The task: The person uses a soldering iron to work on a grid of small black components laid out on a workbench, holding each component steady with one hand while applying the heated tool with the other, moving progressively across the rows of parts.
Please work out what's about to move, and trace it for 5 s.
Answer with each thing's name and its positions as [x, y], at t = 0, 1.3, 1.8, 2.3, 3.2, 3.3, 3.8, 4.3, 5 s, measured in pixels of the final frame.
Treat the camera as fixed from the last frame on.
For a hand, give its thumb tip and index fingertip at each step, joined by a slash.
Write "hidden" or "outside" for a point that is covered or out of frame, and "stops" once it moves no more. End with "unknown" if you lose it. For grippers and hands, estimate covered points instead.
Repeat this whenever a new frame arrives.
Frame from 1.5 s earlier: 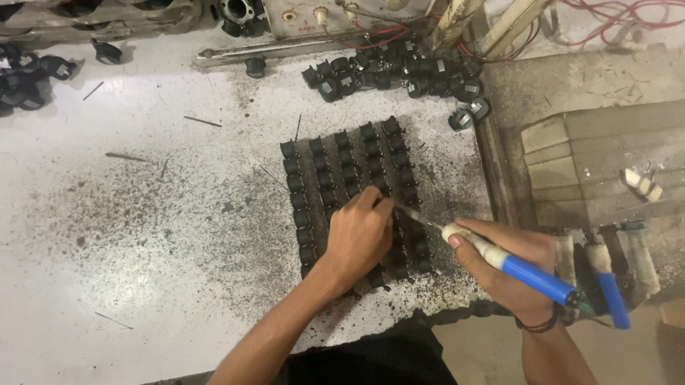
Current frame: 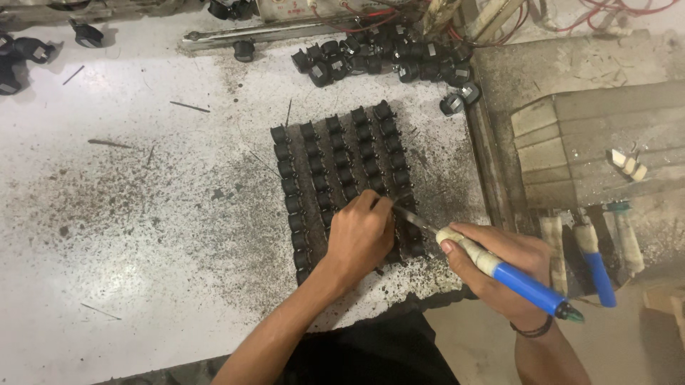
blue-handled soldering iron: [488, 263] [496, 281] [522, 309] [507, 317] [523, 343] [522, 342] [520, 340] [520, 325] [591, 327]
thin solder wire: [392, 204] [397, 222] [396, 241] [401, 240] [400, 259] [403, 260] [410, 260] [402, 252] hidden
left hand: [384, 215]/[385, 210] [389, 232]/[394, 221] [382, 249]/[387, 238] [393, 255]/[396, 245] [389, 274]/[393, 262] [391, 275]/[397, 263] [399, 271]/[402, 261] [392, 264]/[395, 254] [371, 266]/[379, 247]
right hand: [447, 244]/[452, 225] [461, 263]/[467, 241] [487, 290]/[490, 269] [469, 295]/[478, 270] [493, 323]/[501, 303] [491, 320]/[498, 301] [485, 314]/[492, 293] [482, 302]/[487, 281] [573, 312]/[559, 305]

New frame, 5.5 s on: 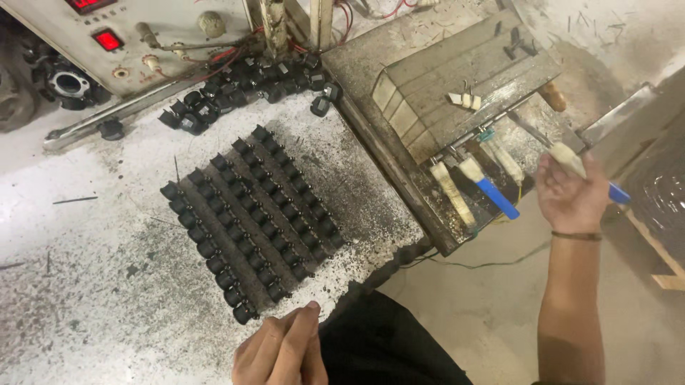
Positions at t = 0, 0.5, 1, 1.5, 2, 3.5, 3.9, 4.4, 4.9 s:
blue-handled soldering iron: [567, 158] [530, 138] [530, 138] hidden hidden hidden hidden hidden hidden
cream-handled soldering iron with teal collar: [499, 152] [516, 158] [393, 270] [396, 254] [421, 303] [404, 281] [388, 283] [396, 262] [380, 261]
thin solder wire: hidden [345, 334] [349, 313] [353, 291] [316, 280] [317, 265] [307, 263] [302, 251] [301, 248]
left hand: [309, 320]/[306, 311] [336, 333]/[337, 325] [392, 283]/[396, 275] [347, 294]/[353, 285] [308, 298]/[307, 280] [306, 288]/[308, 264] [304, 280]/[300, 266] [286, 274]/[291, 251] [289, 269]/[291, 252]
right hand: [591, 143]/[555, 139] [511, 161]/[528, 148] [402, 290]/[410, 273] [414, 263]/[389, 235] [408, 306]/[405, 284] [393, 284]/[387, 263] [381, 286]/[373, 265] [388, 265]/[383, 244] [368, 263]/[364, 241]

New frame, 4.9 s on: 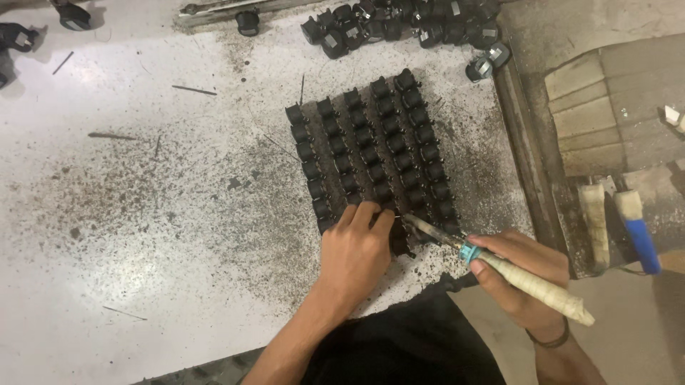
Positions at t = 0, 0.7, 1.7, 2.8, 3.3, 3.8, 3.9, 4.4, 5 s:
cream-handled soldering iron with teal collar: [497, 265] [503, 239] [513, 224] [498, 205] [480, 196] [448, 211] [452, 203] [466, 171] [446, 166]
thin solder wire: [398, 216] hidden hidden hidden [377, 165] [381, 160] [380, 161] [366, 138] [373, 138]
left hand: [378, 233]/[387, 216] [342, 203]/[354, 187] [351, 195]/[365, 184] [356, 204]/[364, 196] [359, 181]/[368, 167] [368, 181]/[376, 164] [365, 178]/[370, 167] [345, 152]/[357, 134] [363, 156]/[368, 146]
right hand: [473, 260]/[477, 236] [486, 234]/[485, 211] [487, 217]/[487, 193] [471, 200]/[473, 176] [463, 193]/[462, 170] [432, 207]/[431, 181] [439, 202]/[435, 176] [451, 170]/[451, 149] [428, 168]/[426, 143]

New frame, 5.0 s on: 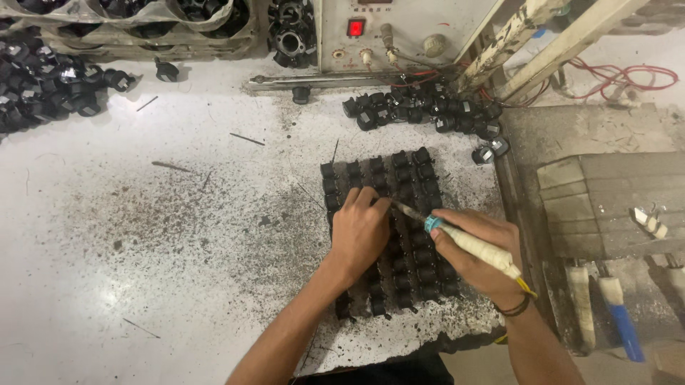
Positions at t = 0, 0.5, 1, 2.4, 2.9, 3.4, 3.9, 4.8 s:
cream-handled soldering iron with teal collar: [453, 233] [464, 220] [457, 216] [452, 192] [452, 202] [439, 197] [450, 197] [436, 218]
thin solder wire: [391, 200] [380, 179] [389, 184] [388, 168] [355, 165] [367, 174] [367, 179] [368, 189]
left hand: [380, 214]/[386, 206] [360, 190]/[374, 175] [376, 196]/[381, 190] [373, 178]/[384, 164] [336, 181]/[347, 168] [351, 182]/[359, 176] [338, 176]/[346, 179] [352, 203]/[359, 195]
right hand: [438, 233]/[437, 212] [452, 218]/[451, 199] [440, 212]/[441, 193] [436, 188]/[436, 170] [438, 201]/[437, 182] [423, 195]/[423, 178] [436, 195]/[436, 177] [419, 213]/[419, 194]

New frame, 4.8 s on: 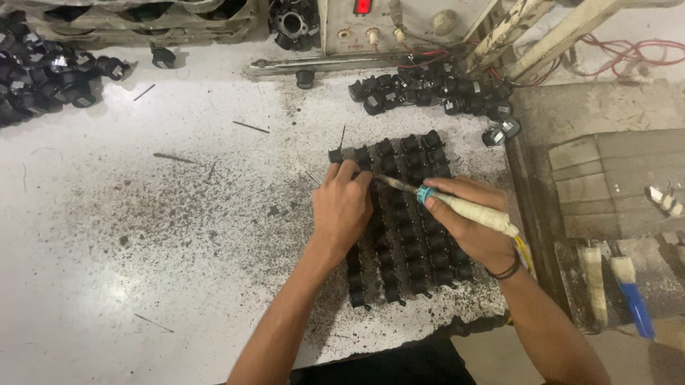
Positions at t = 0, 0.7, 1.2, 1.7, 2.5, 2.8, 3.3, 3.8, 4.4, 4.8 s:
cream-handled soldering iron with teal collar: [446, 202] [465, 222] [451, 203] [450, 204] [449, 201] [453, 202] [452, 205] [458, 203] [453, 204] [448, 204]
thin solder wire: [375, 175] [362, 186] [375, 176] [374, 171] stops
right hand: [429, 198]/[428, 179] [454, 215]/[453, 196] [434, 201]/[433, 181] [432, 197]/[432, 180] [432, 196]/[433, 178] [435, 197]/[436, 180] [436, 202]/[436, 184] [442, 198]/[442, 180] [436, 199]/[435, 180] [433, 201]/[434, 182]

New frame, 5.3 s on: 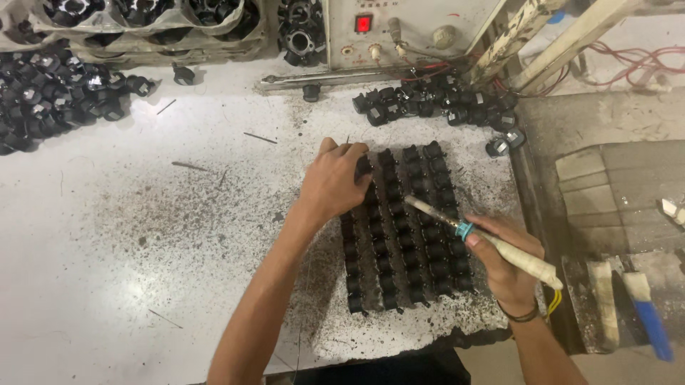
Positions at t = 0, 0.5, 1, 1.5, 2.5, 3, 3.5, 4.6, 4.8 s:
cream-handled soldering iron with teal collar: [484, 241] [474, 240] [468, 240] [468, 236] [469, 267] [460, 267] [461, 263] [464, 292] [461, 290]
thin solder wire: [377, 188] [378, 194] [380, 200] [387, 203] [383, 219] [389, 219] [382, 217] [394, 234] [395, 234]
left hand: [367, 177]/[364, 150] [366, 179]/[364, 156] [362, 208]/[373, 197] [370, 217]/[378, 200] [367, 228]/[375, 218] [373, 236]/[382, 220] [369, 218]/[375, 211] [377, 257]/[387, 235] [382, 258]/[390, 236]
right hand: [470, 234]/[471, 215] [458, 235]/[459, 215] [451, 234]/[452, 215] [448, 231]/[449, 210] [456, 260]/[457, 241] [440, 259]/[443, 239] [447, 257]/[448, 236] [446, 281]/[449, 260] [442, 281]/[444, 259]

